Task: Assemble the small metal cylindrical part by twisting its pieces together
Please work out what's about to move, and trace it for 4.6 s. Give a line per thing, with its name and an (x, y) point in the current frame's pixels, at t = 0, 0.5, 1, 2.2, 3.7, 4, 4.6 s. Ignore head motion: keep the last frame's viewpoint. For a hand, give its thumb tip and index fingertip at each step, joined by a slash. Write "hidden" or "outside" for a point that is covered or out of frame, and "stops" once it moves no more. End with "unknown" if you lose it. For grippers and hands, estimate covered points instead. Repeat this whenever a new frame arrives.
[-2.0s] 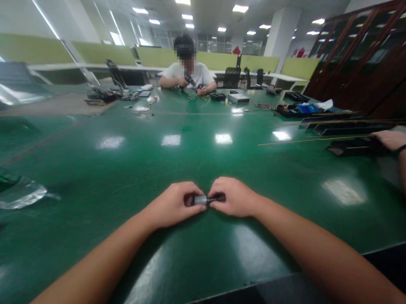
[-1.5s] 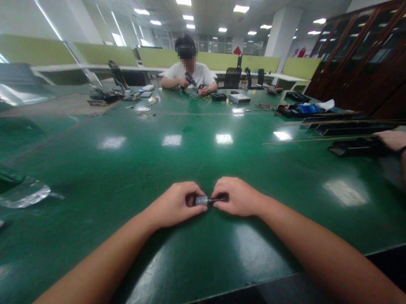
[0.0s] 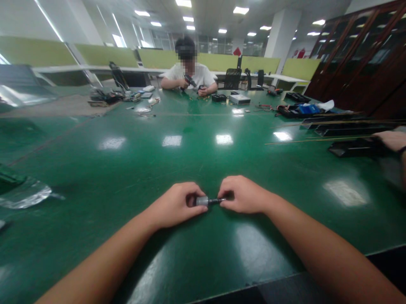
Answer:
right hand: (223, 204)/(220, 202) (225, 203)/(223, 202) (228, 202)/(224, 201) (215, 206)/(212, 204) (218, 207)/(215, 205) (218, 207)/(216, 205) (222, 205)/(220, 203)

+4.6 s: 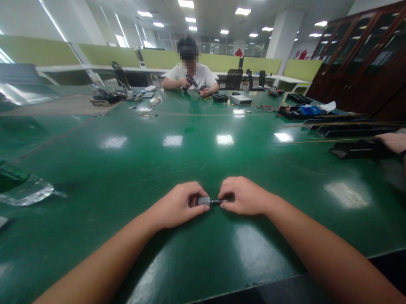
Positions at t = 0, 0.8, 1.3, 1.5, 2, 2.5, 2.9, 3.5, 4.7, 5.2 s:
gray metal cylinder with dark shaft: (206, 201) (205, 198) (203, 192) stops
small dark metal end piece: (226, 199) (229, 195) (227, 190) (230, 189) (225, 188) (216, 188) (219, 188) stops
left hand: (208, 207)/(207, 203) (207, 204)/(205, 199) (205, 198)/(205, 193) stops
right hand: (223, 205)/(221, 203) (225, 201)/(222, 199) (222, 194)/(220, 192) (227, 193)/(224, 192) (222, 192)/(220, 191) (210, 194)/(209, 191) (214, 195)/(211, 191) stops

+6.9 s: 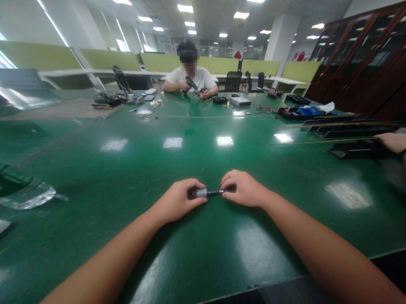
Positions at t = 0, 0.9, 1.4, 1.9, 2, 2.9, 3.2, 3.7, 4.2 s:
small dark metal end piece: (228, 190) (233, 188) (218, 191) (218, 192) stops
right hand: (223, 195)/(221, 194) (231, 192)/(228, 192) (211, 196)/(210, 195) (212, 196)/(211, 195) (212, 197)/(211, 195) (214, 199)/(212, 194) (213, 198)/(212, 195) (214, 199)/(213, 197) (215, 199)/(214, 198)

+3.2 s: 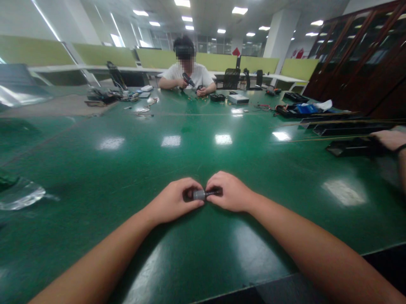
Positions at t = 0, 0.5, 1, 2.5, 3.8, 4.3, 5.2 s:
small dark metal end piece: (214, 192) (216, 191) (216, 192) (224, 191) (229, 189) (213, 193) (216, 195)
right hand: (209, 198)/(207, 195) (209, 198)/(208, 196) (211, 198)/(210, 197) (218, 197)/(217, 196) (225, 195)/(224, 194) (205, 198)/(205, 197) (212, 204)/(209, 197)

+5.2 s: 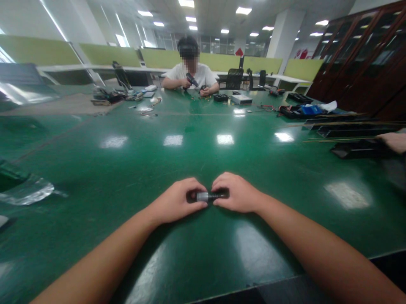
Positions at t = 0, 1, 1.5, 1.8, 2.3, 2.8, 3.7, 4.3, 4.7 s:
small dark metal end piece: (220, 194) (219, 195) (221, 195) (222, 194) (224, 194) (227, 194) (231, 192) stops
right hand: (216, 203)/(212, 196) (215, 201)/(212, 200) (217, 201)/(214, 199) (218, 200)/(214, 199) (220, 200)/(218, 199) (222, 199)/(220, 199) (226, 199)/(224, 198) stops

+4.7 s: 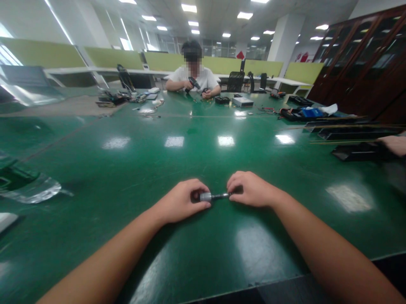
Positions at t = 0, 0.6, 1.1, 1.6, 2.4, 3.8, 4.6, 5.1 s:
small dark metal end piece: (235, 192) (220, 194) (223, 195) (222, 195) (225, 195) (232, 192) (235, 190) (221, 194)
right hand: (230, 198)/(228, 198) (213, 203)/(213, 198) (218, 204)/(215, 197) (219, 201)/(215, 200) (221, 201)/(217, 200) (230, 198)/(227, 198) (236, 195)/(233, 194) (213, 200)/(212, 198)

